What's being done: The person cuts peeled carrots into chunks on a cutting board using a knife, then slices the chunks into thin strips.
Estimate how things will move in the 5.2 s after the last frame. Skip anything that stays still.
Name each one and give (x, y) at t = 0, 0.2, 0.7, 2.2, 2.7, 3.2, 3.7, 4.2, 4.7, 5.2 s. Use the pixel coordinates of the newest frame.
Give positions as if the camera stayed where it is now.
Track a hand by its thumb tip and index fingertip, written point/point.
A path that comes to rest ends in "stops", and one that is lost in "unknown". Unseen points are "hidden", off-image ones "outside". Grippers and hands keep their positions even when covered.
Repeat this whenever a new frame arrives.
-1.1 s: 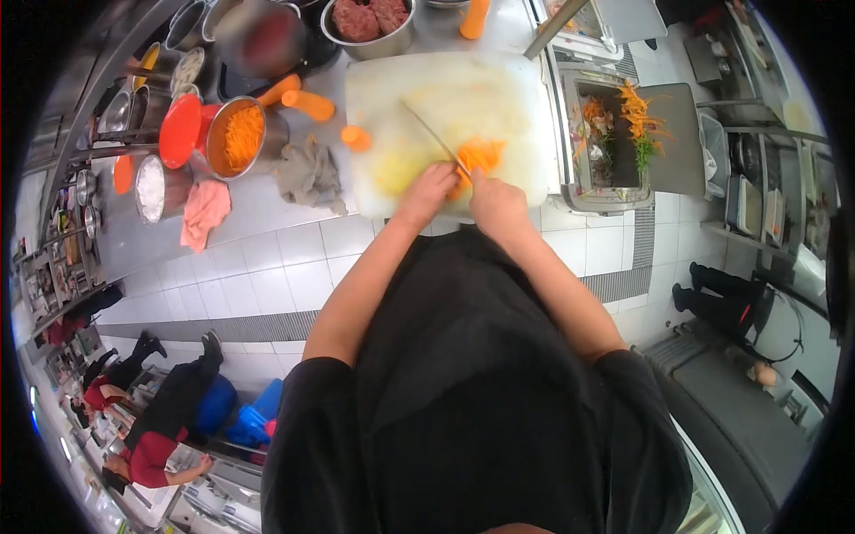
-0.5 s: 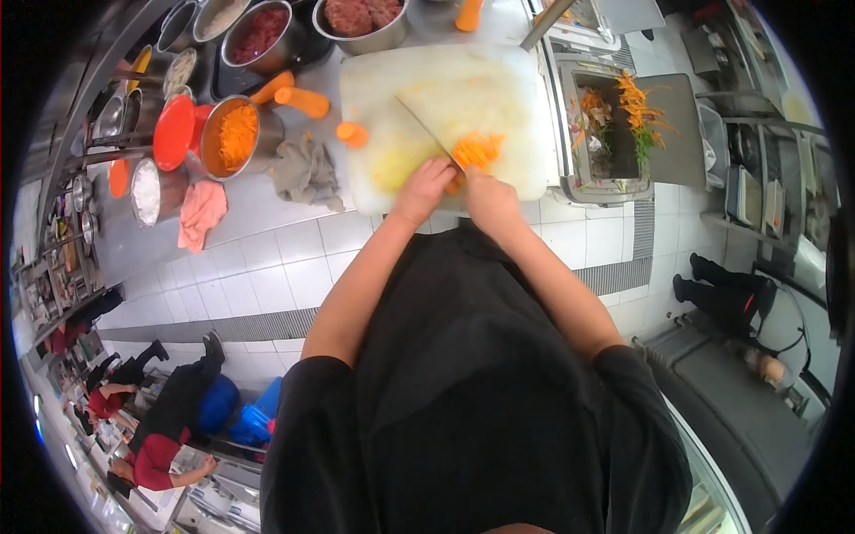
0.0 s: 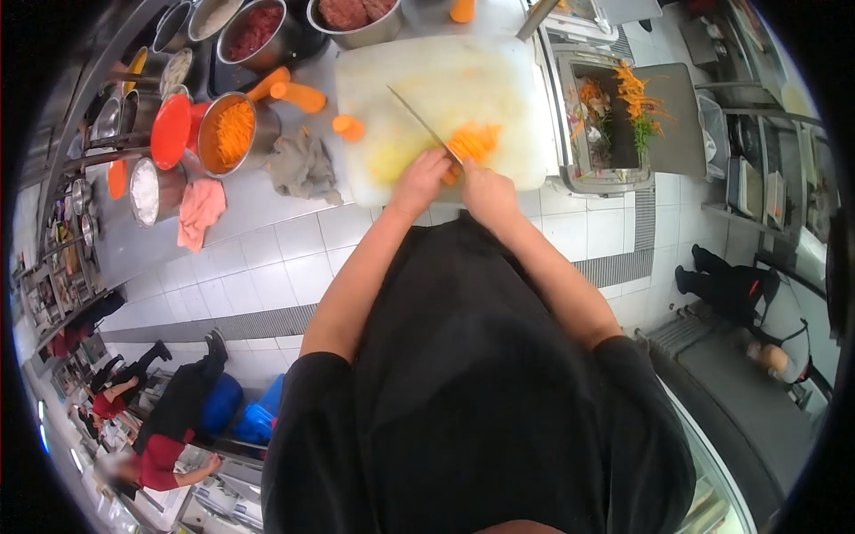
chef's knife: (432, 131) (432, 133) (426, 131) (424, 136) (421, 138) (419, 139) (416, 137) (499, 188) (515, 156) (458, 103)
pile of thin carrot strips: (472, 144) (472, 144) (472, 144) (472, 144) (472, 144) (472, 144) (472, 144) (472, 144) (490, 144) (470, 130)
left hand: (439, 170)/(448, 160) (439, 172)/(447, 162) (437, 170)/(444, 160) (428, 182)/(440, 171) (428, 182)/(437, 172) (429, 180)/(436, 171) (428, 184)/(436, 176) (461, 173)/(462, 144) (509, 147)/(495, 118) (466, 119)/(463, 106)
right hand: (471, 179)/(472, 174) (472, 178)/(473, 173) (466, 176)/(467, 172) (466, 181)/(466, 174) (463, 184)/(463, 179) (461, 187)/(461, 180) (458, 188)/(460, 179) (525, 221)/(528, 204) (527, 204)/(525, 207) (476, 190)/(478, 197)

